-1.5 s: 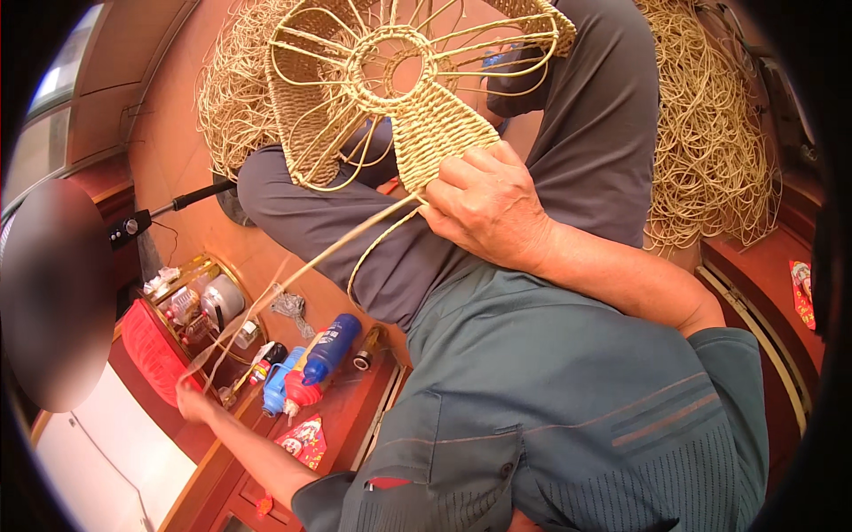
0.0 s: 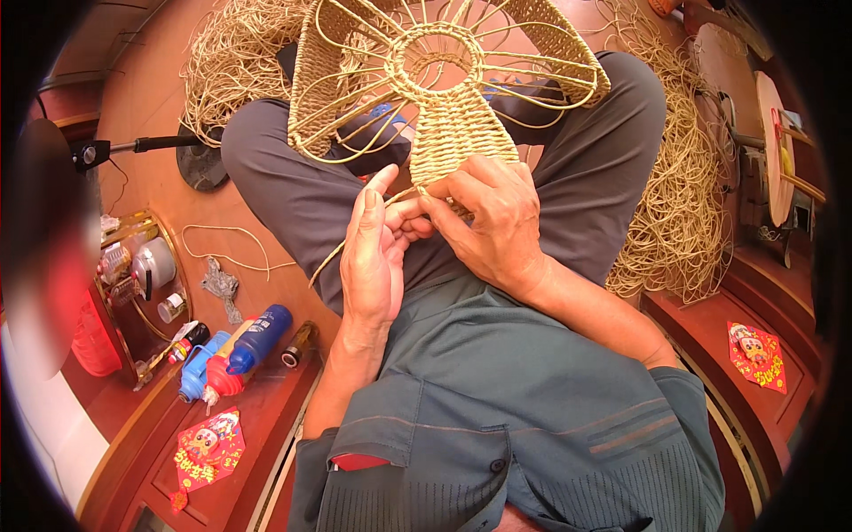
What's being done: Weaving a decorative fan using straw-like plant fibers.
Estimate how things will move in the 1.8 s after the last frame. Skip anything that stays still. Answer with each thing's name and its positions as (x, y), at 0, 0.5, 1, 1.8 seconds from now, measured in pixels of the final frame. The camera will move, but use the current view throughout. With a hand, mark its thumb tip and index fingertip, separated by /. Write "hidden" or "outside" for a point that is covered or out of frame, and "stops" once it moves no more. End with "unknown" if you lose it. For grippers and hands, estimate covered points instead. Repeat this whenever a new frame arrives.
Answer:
long straw weaving cord: (399, 197) (516, 131) (568, 136) (465, 145)
left hand: (366, 194)/(397, 171) (441, 202)/(444, 192) (454, 192)/(451, 187) (415, 182)/(407, 181)
right hand: (431, 203)/(447, 200) (561, 135)/(550, 158) (560, 166)/(546, 152) (490, 178)/(482, 157)

